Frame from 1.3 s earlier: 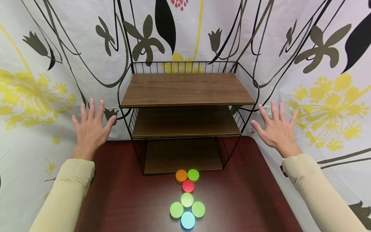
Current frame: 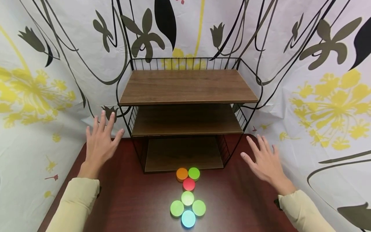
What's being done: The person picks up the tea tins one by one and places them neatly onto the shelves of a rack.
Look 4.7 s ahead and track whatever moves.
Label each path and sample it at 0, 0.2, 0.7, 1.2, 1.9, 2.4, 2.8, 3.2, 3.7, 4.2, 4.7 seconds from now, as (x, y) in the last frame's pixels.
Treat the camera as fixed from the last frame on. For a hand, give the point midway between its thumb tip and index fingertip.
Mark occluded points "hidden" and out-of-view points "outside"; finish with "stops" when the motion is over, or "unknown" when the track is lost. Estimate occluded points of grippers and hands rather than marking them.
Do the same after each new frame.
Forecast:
right hand: (248, 146) (245, 152) (232, 170) (220, 183) (205, 202) (202, 207) stops

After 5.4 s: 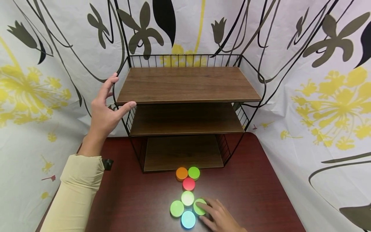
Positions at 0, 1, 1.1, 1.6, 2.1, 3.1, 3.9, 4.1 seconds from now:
lime green round tea tin: (200, 207) (202, 195) (202, 194) (203, 188) (204, 186) (208, 170) (215, 150) (219, 139)
right hand: (201, 210) (204, 199) (204, 198) (205, 193) (205, 190) (210, 176) (218, 155) (222, 143)

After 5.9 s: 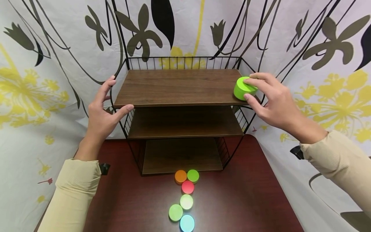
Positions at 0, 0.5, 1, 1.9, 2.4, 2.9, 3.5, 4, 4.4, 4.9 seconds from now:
right hand: (249, 89) (250, 89) (251, 89) (252, 88) (257, 96) (245, 118) (226, 145) (215, 167) (202, 186) (193, 205)

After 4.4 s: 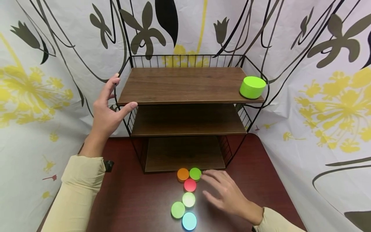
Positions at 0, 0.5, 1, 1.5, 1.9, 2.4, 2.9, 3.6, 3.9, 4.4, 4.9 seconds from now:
right hand: (205, 184) (195, 202) (191, 217) (190, 227) (189, 228) (188, 228) (188, 228) (188, 231) (189, 230) (189, 226) (191, 220)

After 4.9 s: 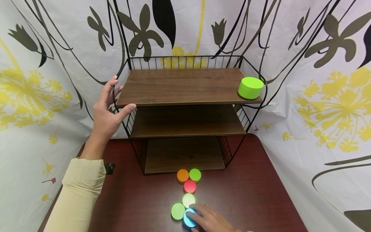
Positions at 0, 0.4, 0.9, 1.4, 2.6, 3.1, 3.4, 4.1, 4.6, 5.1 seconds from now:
blue round tea tin: (191, 218) (190, 219) (189, 216) (191, 208) (201, 172) (209, 154) (211, 145) (219, 121) (224, 108) (227, 95)
right hand: (191, 222) (190, 224) (189, 220) (191, 212) (203, 175) (210, 158) (213, 149) (219, 124) (225, 110) (229, 96)

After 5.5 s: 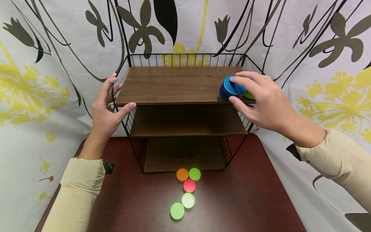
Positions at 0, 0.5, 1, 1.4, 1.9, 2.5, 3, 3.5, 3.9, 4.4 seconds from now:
right hand: (234, 90) (235, 90) (236, 89) (237, 87) (239, 87) (239, 87) (234, 93) (232, 104) (237, 102) (233, 116)

